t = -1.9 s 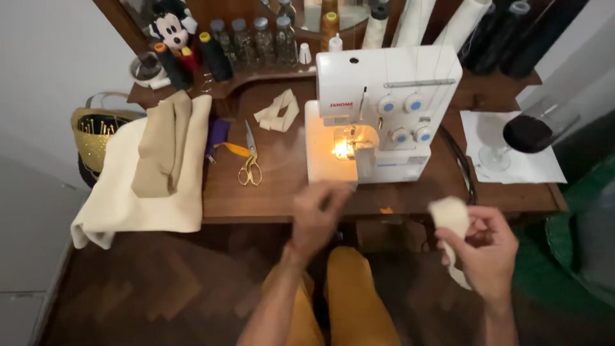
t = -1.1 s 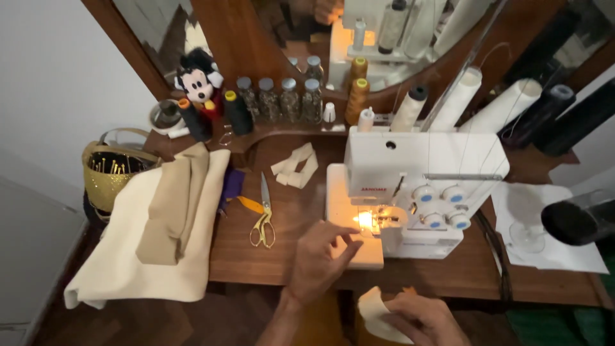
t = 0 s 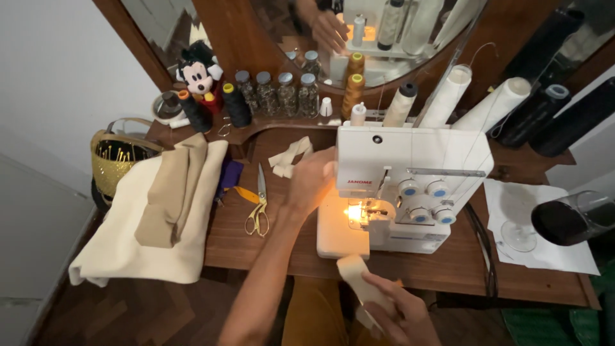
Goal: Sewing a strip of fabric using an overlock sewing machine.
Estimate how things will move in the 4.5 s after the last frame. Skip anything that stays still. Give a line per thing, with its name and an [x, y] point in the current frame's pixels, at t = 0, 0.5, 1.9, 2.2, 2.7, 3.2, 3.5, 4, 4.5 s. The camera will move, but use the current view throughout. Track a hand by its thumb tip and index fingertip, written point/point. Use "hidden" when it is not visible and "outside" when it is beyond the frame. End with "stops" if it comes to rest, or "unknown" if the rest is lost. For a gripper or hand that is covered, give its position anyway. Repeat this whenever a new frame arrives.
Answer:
long cream fabric strip: [367, 290] [360, 307] [356, 335] outside [358, 300] [356, 284] [356, 278] [360, 276] [363, 228]
left hand: [345, 163]/[341, 155] [331, 311]/[356, 285] [310, 323]/[315, 311] [348, 308]/[354, 305] [345, 270]/[357, 256] [363, 259]/[359, 236] [363, 255]/[353, 238] [362, 250]/[351, 234] [357, 255]/[357, 236]
right hand: [369, 311]/[367, 279] [373, 322]/[374, 293] [374, 332]/[354, 314] [367, 318]/[339, 312] [353, 313]/[352, 314] [348, 305]/[345, 299] [347, 306]/[345, 301] [354, 309]/[351, 298] [351, 261]/[354, 230]

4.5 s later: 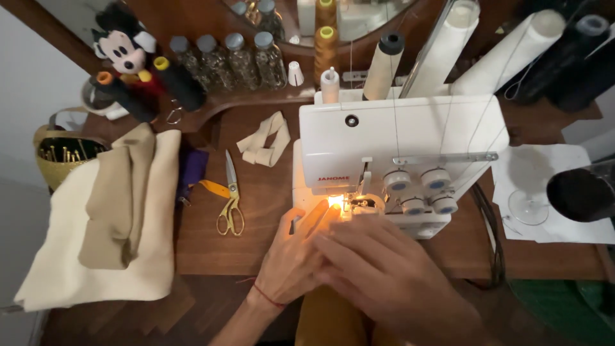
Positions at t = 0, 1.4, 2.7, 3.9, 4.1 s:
long cream fabric strip: [344, 217] [344, 303] [340, 272] stops
left hand: [339, 251]/[337, 229] [338, 266]/[325, 245] [341, 256]/[335, 221] [338, 252]/[335, 215] [339, 251]/[335, 217]
right hand: [323, 278]/[323, 240] [350, 261]/[364, 250] [337, 283]/[350, 240] [337, 285]/[351, 239] [338, 288]/[352, 242]

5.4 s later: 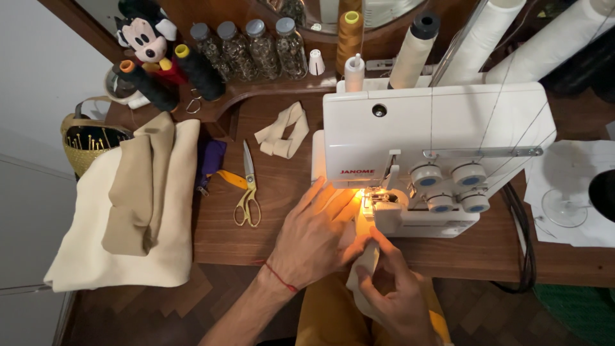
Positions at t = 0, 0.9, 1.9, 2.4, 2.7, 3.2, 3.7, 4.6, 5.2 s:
left hand: [368, 237]/[357, 200] [371, 232]/[358, 197] [372, 223]/[358, 186] [374, 230]/[365, 177] [374, 229]/[371, 180] [374, 224]/[367, 178] [367, 227]/[373, 178] [363, 222]/[369, 172] [357, 209]/[367, 169]
right hand: [359, 272]/[373, 230] [361, 275]/[379, 248] [357, 284]/[359, 278] [356, 286]/[356, 283] [357, 287]/[354, 279] [358, 287]/[354, 279] [360, 287]/[351, 281] stops

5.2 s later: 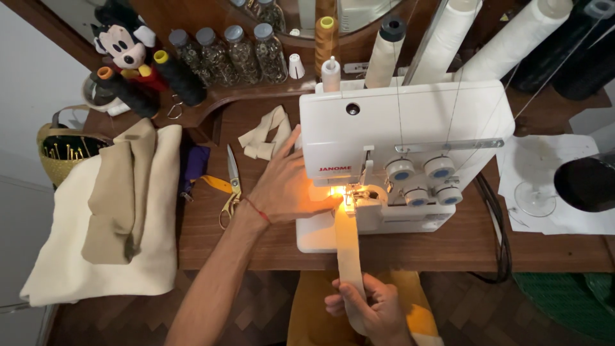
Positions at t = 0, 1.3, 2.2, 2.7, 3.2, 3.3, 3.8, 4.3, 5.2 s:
left hand: [336, 207]/[345, 168] [347, 221]/[349, 177] [345, 221]/[351, 175] [346, 218]/[350, 177] [347, 218]/[352, 177] [349, 221]/[352, 181] [347, 220]/[351, 178] [347, 217]/[348, 175] [344, 225]/[349, 177]

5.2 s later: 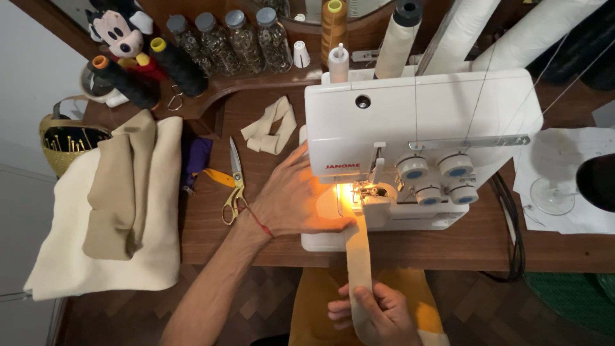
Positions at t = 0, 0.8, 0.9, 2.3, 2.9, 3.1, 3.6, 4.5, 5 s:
long cream fabric strip: [358, 265] [362, 264] [361, 265] [360, 268] [353, 281] [350, 277] [352, 279] [354, 277] [356, 275]
right hand: [362, 289]/[345, 291] [366, 285]/[351, 283] [368, 287]/[349, 284] [361, 296]/[341, 291] [336, 338]/[330, 322] [337, 324]/[327, 298] [348, 322]/[337, 327] [351, 324]/[342, 330] [353, 321]/[344, 327]

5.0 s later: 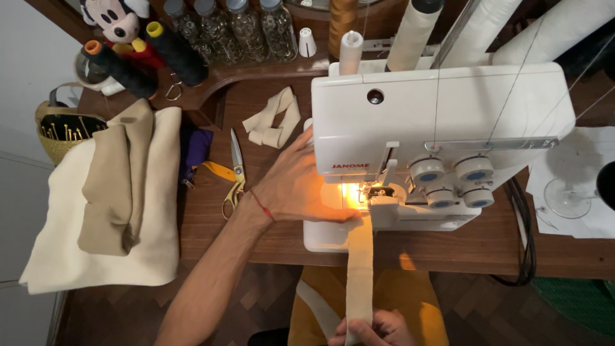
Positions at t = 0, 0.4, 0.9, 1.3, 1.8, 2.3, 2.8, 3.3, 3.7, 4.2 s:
left hand: [357, 224]/[365, 165] [353, 224]/[363, 173] [357, 223]/[364, 169] [354, 220]/[362, 170] [355, 223]/[363, 171] [355, 223]/[364, 171] [355, 220]/[361, 164] [351, 211]/[358, 156] [356, 199]/[361, 137] [353, 212]/[364, 173]
right hand: [354, 321]/[345, 327] [357, 321]/[347, 325] [358, 321]/[349, 326] [359, 316]/[350, 321] [360, 318]/[350, 321] [363, 321]/[354, 325] [360, 321]/[352, 326] [359, 317]/[351, 323] [360, 316]/[352, 319] [372, 307]/[351, 311]

